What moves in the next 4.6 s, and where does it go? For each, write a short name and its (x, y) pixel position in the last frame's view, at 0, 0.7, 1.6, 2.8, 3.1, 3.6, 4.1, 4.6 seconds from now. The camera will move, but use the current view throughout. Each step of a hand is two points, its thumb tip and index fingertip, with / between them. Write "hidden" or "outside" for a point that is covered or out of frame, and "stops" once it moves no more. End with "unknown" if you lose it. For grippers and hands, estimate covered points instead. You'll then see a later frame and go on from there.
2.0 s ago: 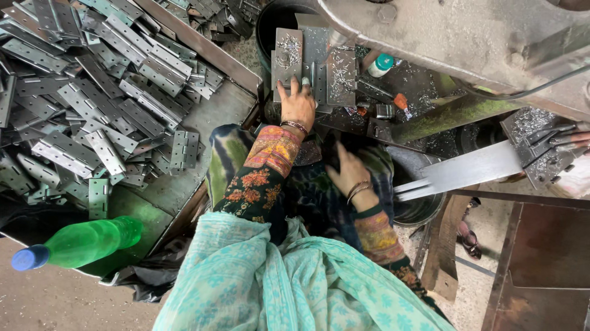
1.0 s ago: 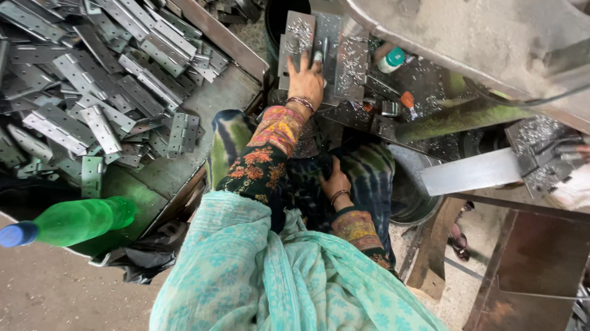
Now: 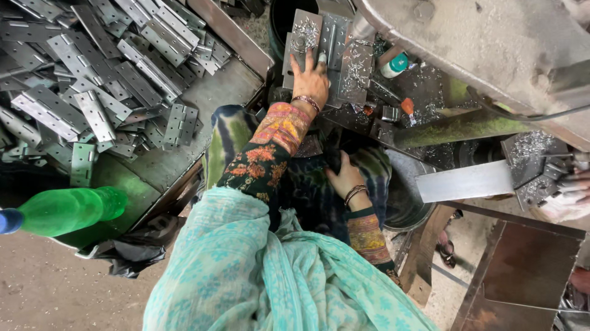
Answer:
steel hinge: (332, 44) (334, 41) (328, 39) (328, 39) (327, 37) (331, 23) (334, 15) (335, 12)
steel hinge: (180, 126) (180, 126) (182, 115) (325, 82) (323, 74) (328, 60) (330, 46) (330, 45)
metal crank lever with black grip: (334, 160) (331, 166) (330, 154) (332, 155) (331, 157) (324, 168) (330, 162) (329, 167)
left hand: (324, 83)/(321, 75) (322, 84)/(328, 60) (186, 128)/(175, 111) (325, 114)/(328, 99) (319, 97)/(322, 83) (313, 100)/(317, 92) (320, 87)/(319, 72) (321, 84)/(318, 76)

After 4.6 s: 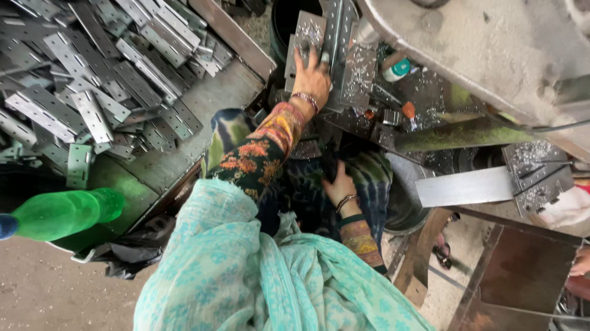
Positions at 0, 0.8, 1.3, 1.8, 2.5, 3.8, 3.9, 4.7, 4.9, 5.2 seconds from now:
steel hinge: (335, 46) (335, 44) (334, 41) (336, 38) (334, 40) (328, 80) (332, 81) (341, 84) (327, 85) (329, 82)
metal crank lever with black grip: (329, 168) (330, 166) (325, 170) (324, 170) (330, 165) (333, 160) (334, 159) (335, 147) (334, 144) (334, 141)
left hand: (323, 85)/(321, 76) (324, 80)/(324, 65) (324, 73)/(324, 60) (328, 70)/(323, 60) (323, 73)/(322, 61) (315, 108)/(315, 100) (318, 106)/(322, 94) (320, 75)/(320, 52) (316, 83)/(319, 64) (325, 115)/(320, 94)
right hand: (321, 179)/(339, 158) (325, 177)/(340, 158) (318, 178)/(335, 160) (318, 179)/(335, 161) (322, 175)/(340, 156) (326, 171)/(344, 151) (326, 169)/(344, 150) (343, 112)/(344, 96) (325, 122)/(323, 94) (331, 141)/(338, 122)

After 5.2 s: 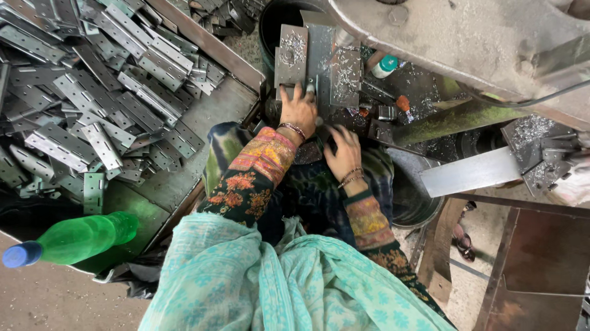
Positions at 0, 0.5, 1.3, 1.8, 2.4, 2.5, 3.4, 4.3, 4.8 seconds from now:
steel hinge: (316, 89) (318, 78) (316, 73) (315, 64) (315, 65) (316, 62) (318, 54) (315, 49) (315, 50)
metal crank lever with black grip: (328, 145) (324, 172) (322, 172) (324, 172) (326, 170) (322, 173) (325, 173) stops
left hand: (318, 121)/(311, 101) (313, 100)/(312, 87) (311, 102)/(310, 92) (311, 92)/(308, 83) (310, 94)/(308, 82) (309, 92)/(308, 80) (313, 79)/(311, 70) (313, 86)/(308, 80) (312, 93)/(307, 90)
right hand: (326, 145)/(330, 126) (318, 178)/(333, 159) (315, 179)/(329, 162) (318, 179)/(333, 159) (320, 179)/(334, 160) (316, 181)/(331, 162) (315, 181)/(330, 164) (318, 180)/(333, 160) (319, 179)/(336, 158)

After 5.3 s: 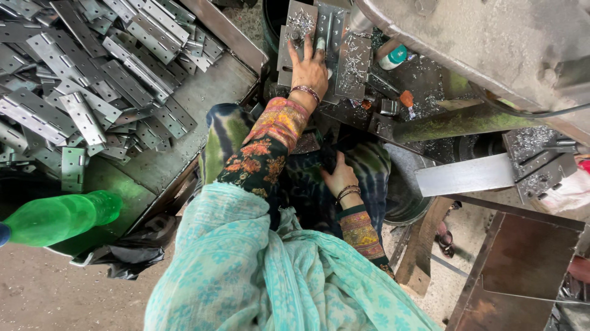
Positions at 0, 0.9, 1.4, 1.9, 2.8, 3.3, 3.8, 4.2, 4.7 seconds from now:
steel hinge: hidden hidden hidden hidden (158, 125) (154, 130) (179, 115) (240, 87) (327, 69)
metal crank lever with black grip: (328, 161) (323, 163) (326, 154) (333, 153) (333, 148) (331, 151) (329, 149) stops
left hand: (329, 70)/(318, 64) (323, 62)/(319, 55) (313, 63)/(312, 40) (201, 101)/(184, 85) (167, 125)/(138, 130) (153, 132)/(127, 136) (183, 120)/(165, 103) (246, 105)/(224, 81) (307, 92)/(325, 73)
right hand: (320, 169)/(339, 150) (315, 170)/(333, 151) (319, 166)/(336, 143) (329, 167)/(344, 140) (331, 164)/(344, 138) (328, 169)/(342, 140) (325, 167)/(341, 139) (323, 174)/(338, 146) (323, 168)/(339, 139)

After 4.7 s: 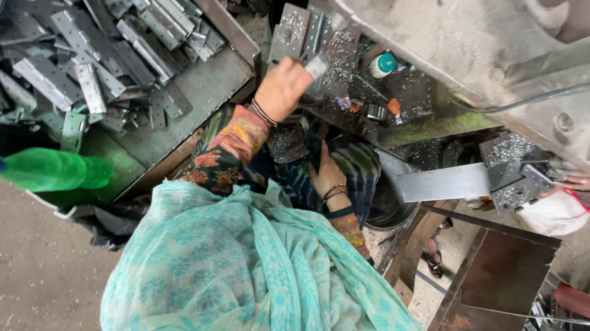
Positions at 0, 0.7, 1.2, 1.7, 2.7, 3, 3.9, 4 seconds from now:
steel hinge: (318, 32) (318, 32) (313, 19) (314, 20) (318, 10) hidden hidden hidden
steel hinge: (314, 69) (305, 73) (306, 60) (306, 61) (312, 47) (314, 39) stops
metal crank lever with black grip: (314, 153) (315, 152) (309, 148) (305, 157) (309, 150) (304, 157) stops
left hand: (296, 90)/(312, 73) (299, 95)/(296, 87) (303, 83)/(299, 77) (303, 85)/(300, 76) (299, 71)/(300, 64) (302, 67)/(303, 63) stops
right hand: (310, 167)/(327, 140) (308, 166)/(326, 141) (303, 162)/(323, 142) (298, 167)/(317, 147) (302, 160)/(322, 143) (296, 164)/(314, 148) stops

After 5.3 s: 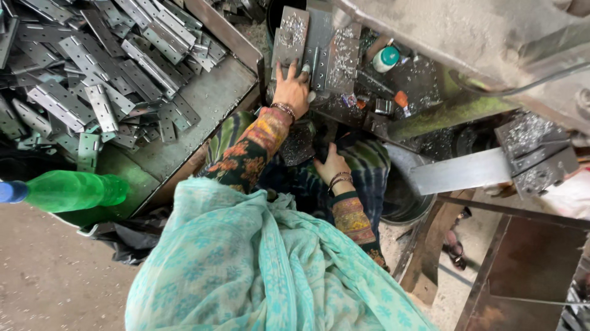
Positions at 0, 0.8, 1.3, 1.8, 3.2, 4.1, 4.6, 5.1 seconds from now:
steel hinge: (315, 68) (329, 107) (319, 73) (312, 64) (315, 48) (318, 36) stops
left hand: (310, 97)/(304, 83) (317, 101)/(309, 97) (313, 97)/(308, 78) (309, 88)/(310, 73) (303, 74)/(309, 59) (310, 56)/(311, 47) (307, 78)/(310, 67) (192, 116)/(173, 98)
right hand: (314, 160)/(332, 141) (339, 120)/(346, 109) (321, 106)/(321, 83) (314, 166)/(327, 138) (312, 164)/(329, 146) (311, 166)/(328, 148) (311, 166)/(331, 147) (315, 162)/(331, 143)

